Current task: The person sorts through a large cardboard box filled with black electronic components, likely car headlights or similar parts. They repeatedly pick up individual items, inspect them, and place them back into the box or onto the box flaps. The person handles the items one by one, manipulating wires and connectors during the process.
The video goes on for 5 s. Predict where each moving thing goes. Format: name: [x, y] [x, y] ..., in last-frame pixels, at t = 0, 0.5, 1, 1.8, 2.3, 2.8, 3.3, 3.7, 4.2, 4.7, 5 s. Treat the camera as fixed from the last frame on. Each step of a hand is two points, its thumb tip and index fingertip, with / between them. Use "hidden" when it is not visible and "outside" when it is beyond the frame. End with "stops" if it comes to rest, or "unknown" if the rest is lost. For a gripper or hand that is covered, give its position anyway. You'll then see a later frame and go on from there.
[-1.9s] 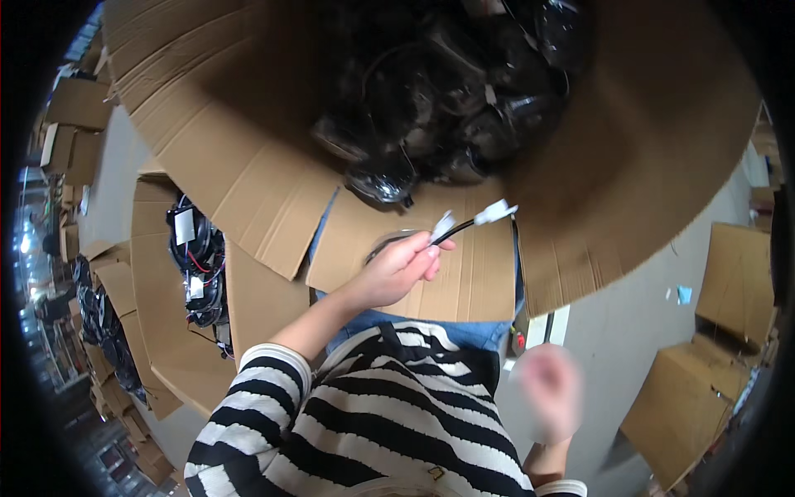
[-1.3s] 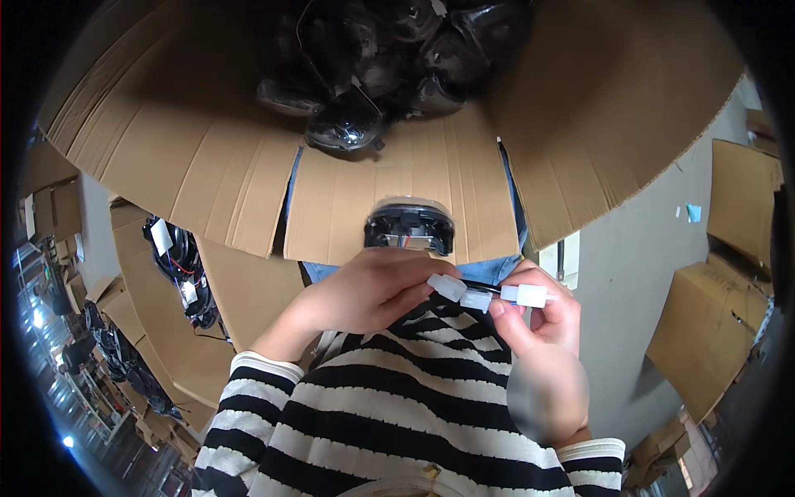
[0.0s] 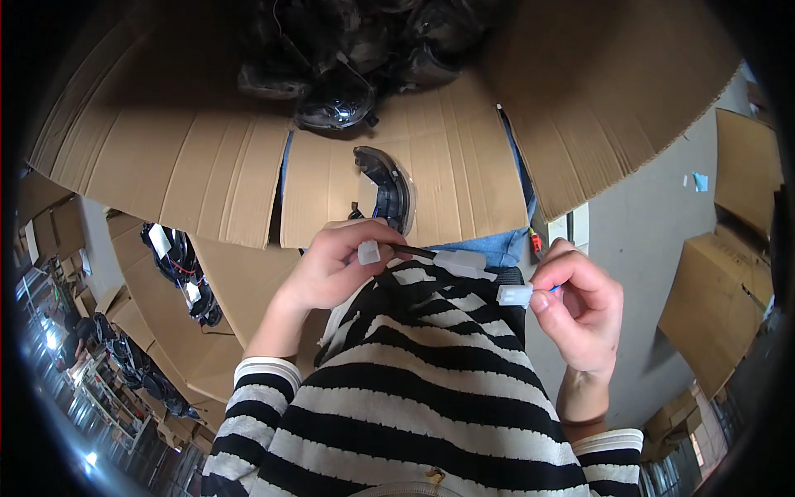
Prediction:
white test connector with lead: [515, 296] [487, 318] [477, 311] [377, 335] [407, 324] [421, 304] [429, 291] [435, 292] [445, 294] [433, 301] [430, 306]
black headlight with wires: [386, 188] [399, 212] [399, 218] [329, 246] [138, 318] [186, 299] hidden hidden hidden hidden hidden
black headlight with wires: [335, 101] [335, 101] [335, 101] [335, 101] [335, 101] [335, 101] [342, 104] [356, 119] [375, 145] [332, 223] [345, 230]
left hand: [383, 255]/[398, 247] [375, 273]/[380, 284] [371, 281]/[364, 297] [322, 334]/[325, 336] [92, 346]/[94, 338] [385, 172]/[389, 158] [350, 117]/[342, 89] [360, 117]/[349, 90] [371, 130]/[362, 123] [316, 273]/[314, 258] [335, 295]/[331, 271]
right hand: [527, 298]/[534, 293] [508, 317]/[517, 306] [511, 328]/[504, 305] [396, 333]/[393, 329] [431, 323]/[425, 314] [444, 304]/[441, 297] [451, 294]/[451, 286] [456, 295]/[456, 287] [465, 297]/[467, 289] [454, 301]/[456, 296] [452, 306]/[454, 301]

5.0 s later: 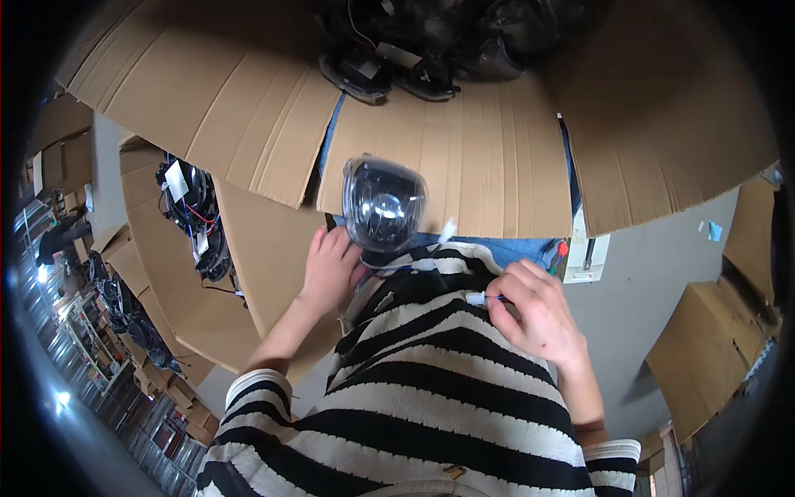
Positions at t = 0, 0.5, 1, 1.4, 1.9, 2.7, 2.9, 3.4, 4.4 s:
white test connector with lead: [476, 298] [484, 299] [497, 291] [500, 282] [523, 241] [497, 241] [496, 237] [537, 263] [550, 260]
black headlight with wires: [384, 204] [420, 122] [412, 125] [414, 125] [434, 163] [431, 166] [431, 166] [435, 161] [428, 161]
left hand: [360, 269]/[362, 243] [452, 217]/[465, 171] [471, 171]/[459, 149] [457, 181]/[456, 176] [458, 220]/[464, 233] [452, 230]/[461, 240] [457, 230]/[464, 239] [473, 251]/[494, 241] [428, 247]/[439, 232]
right hand: [497, 302]/[501, 297] [503, 300]/[507, 296] [518, 294]/[522, 289] [521, 286]/[525, 283] [532, 247]/[531, 245] [509, 244]/[509, 240] [505, 242]/[508, 238] [552, 266]/[550, 267] [561, 263]/[561, 267]

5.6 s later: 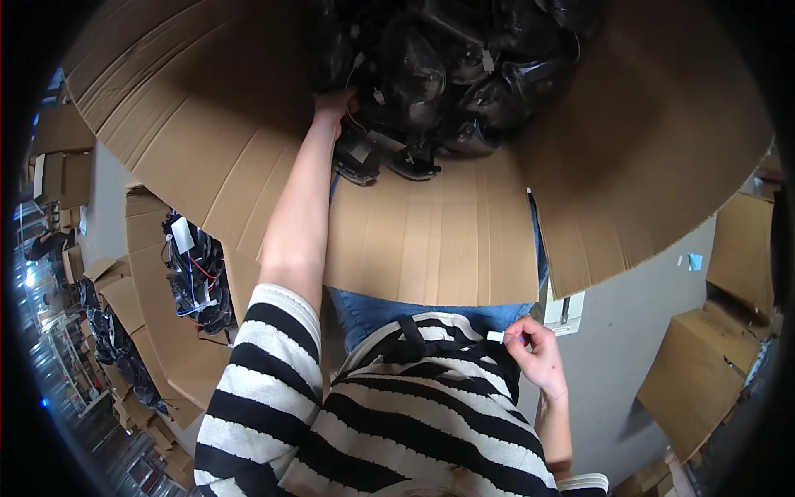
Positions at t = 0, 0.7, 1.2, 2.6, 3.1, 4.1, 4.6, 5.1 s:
white test connector with lead: [496, 337] [471, 333] [462, 332] [465, 327] [465, 328] [482, 334] [480, 342] [479, 341]
black headlight with wires: [330, 60] [404, 255] [400, 259] [394, 242] [395, 242] [390, 250] stops
left hand: [355, 86]/[355, 91] [423, 307]/[431, 308] [422, 326]/[429, 322] [422, 323]/[428, 314] [427, 324]/[432, 314] [404, 321]/[412, 316] [407, 332]/[418, 326] [405, 330]/[414, 325]
right hand: [507, 338]/[507, 339] [482, 334]/[484, 334] [473, 333]/[473, 333] [477, 329]/[475, 328] [478, 328]/[476, 325] [495, 337]/[492, 339] [492, 344]/[487, 347] [494, 346]/[494, 347]

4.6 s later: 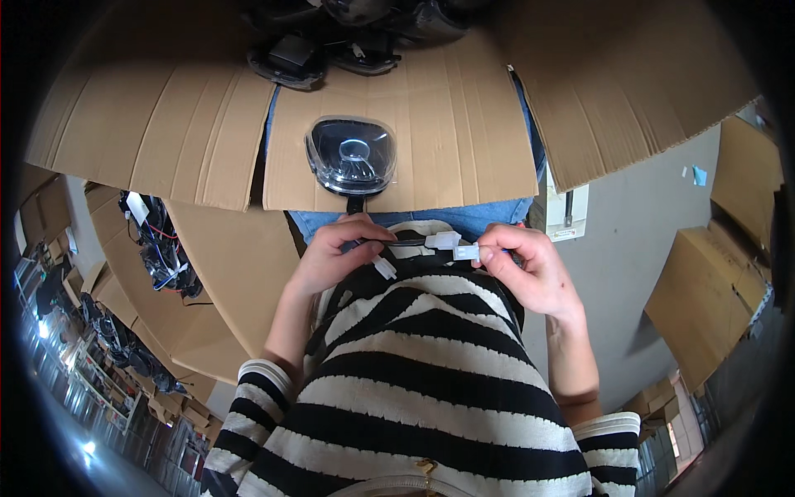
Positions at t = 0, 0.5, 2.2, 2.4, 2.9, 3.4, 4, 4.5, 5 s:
white test connector with lead: [467, 252] [467, 251] [440, 224] [431, 204] [401, 205] [399, 200] [447, 208] [448, 234] [453, 252]
black headlight with wires: [352, 154] [348, 153] [164, 271] stops
black headlight with wires: [288, 60] [288, 60] [327, 94] [367, 141] [387, 163] [393, 150] [476, 100] [356, 132] [321, 51]
left hand: [378, 250]/[389, 240] [375, 247]/[385, 239] [330, 133]/[332, 127] [370, 192]/[368, 184] [384, 207]/[379, 202] [457, 114]/[428, 111] [483, 59]/[496, 69] [305, 94]/[332, 85] [254, 48]/[279, 32]
right hand: [483, 254]/[477, 259] [486, 256]/[486, 257] [458, 226]/[456, 228] [445, 209]/[442, 209] [417, 211]/[418, 209] [412, 210]/[415, 208] [463, 214]/[459, 210] [469, 241]/[469, 240] [474, 257]/[474, 257]

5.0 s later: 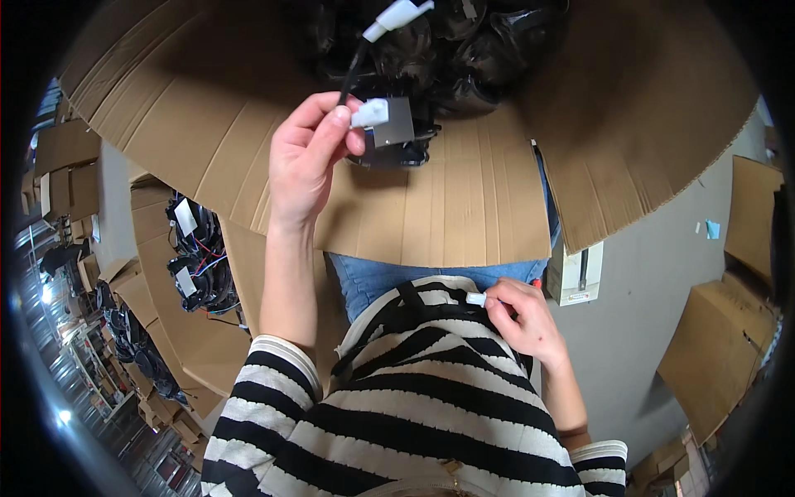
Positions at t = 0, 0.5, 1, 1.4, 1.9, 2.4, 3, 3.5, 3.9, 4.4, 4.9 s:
white test connector with lead: [476, 299] [493, 290] [518, 295] [545, 336] [536, 333] [537, 322] [599, 335] [601, 316] [550, 309] [527, 302] [486, 259]
black headlight with wires: [395, 129] [443, 205] [441, 228] [425, 226] [424, 232] [426, 230] [452, 237] [391, 261] [169, 265] [176, 222] [176, 222]
black headlight with wires: [409, 122] [409, 122] [409, 122] [409, 122] [409, 122] [409, 122] [409, 122] [409, 122] [409, 122] [405, 114] [428, 174]
left hand: [344, 115]/[363, 106] [439, 254]/[451, 246] [461, 273]/[476, 263] [425, 284]/[442, 277] [423, 283]/[433, 289] [441, 296]/[443, 306] [524, 332]/[522, 342] [224, 340]/[237, 332] [133, 279]/[135, 271] [433, 143]/[426, 128] [424, 211]/[425, 207]
right hand: [492, 304]/[493, 304] [507, 294]/[507, 294] [533, 303]/[535, 306] [553, 340]/[558, 336] [554, 338]/[559, 332] [559, 335]/[567, 326] [605, 345]/[607, 335] [604, 321]/[601, 323] [559, 312]/[558, 311] [537, 306]/[537, 305] [497, 261]/[495, 262]

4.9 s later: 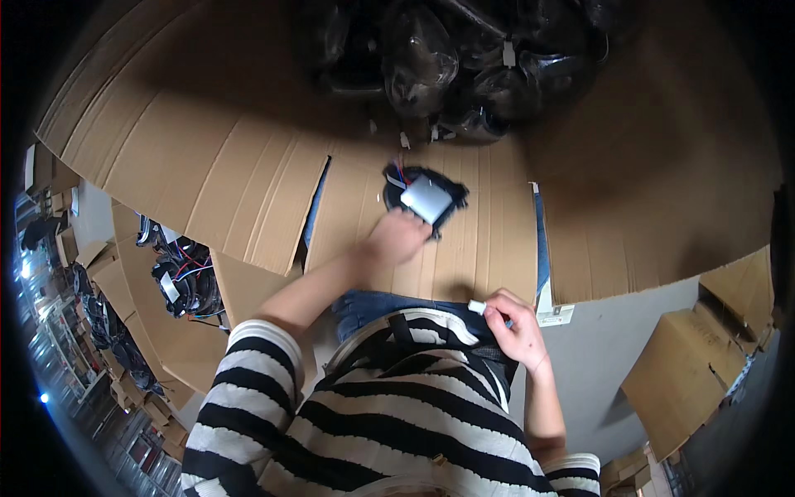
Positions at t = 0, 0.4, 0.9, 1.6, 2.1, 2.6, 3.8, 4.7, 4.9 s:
white test connector with lead: [477, 307] [430, 281] [426, 286] [455, 321] [447, 321] [475, 323] [435, 341] [470, 358] [469, 350]
black headlight with wires: [424, 199] [431, 239] [427, 241] [442, 251] [420, 246] [460, 199] [420, 268] stops
left hand: [417, 239]/[417, 235] [418, 278]/[409, 276] [439, 171]/[433, 179] [418, 304]/[423, 317] [335, 230]/[360, 231] [413, 187]/[443, 196] [416, 340]/[398, 351] [397, 331]/[407, 329] [397, 334]/[407, 333]
right hand: [487, 310]/[486, 310] [441, 286]/[446, 282] [436, 290]/[441, 288] [466, 326]/[463, 326] [458, 325]/[456, 325] [484, 329]/[480, 330] [451, 347]/[453, 345] [482, 361]/[480, 363] [482, 355]/[483, 357]

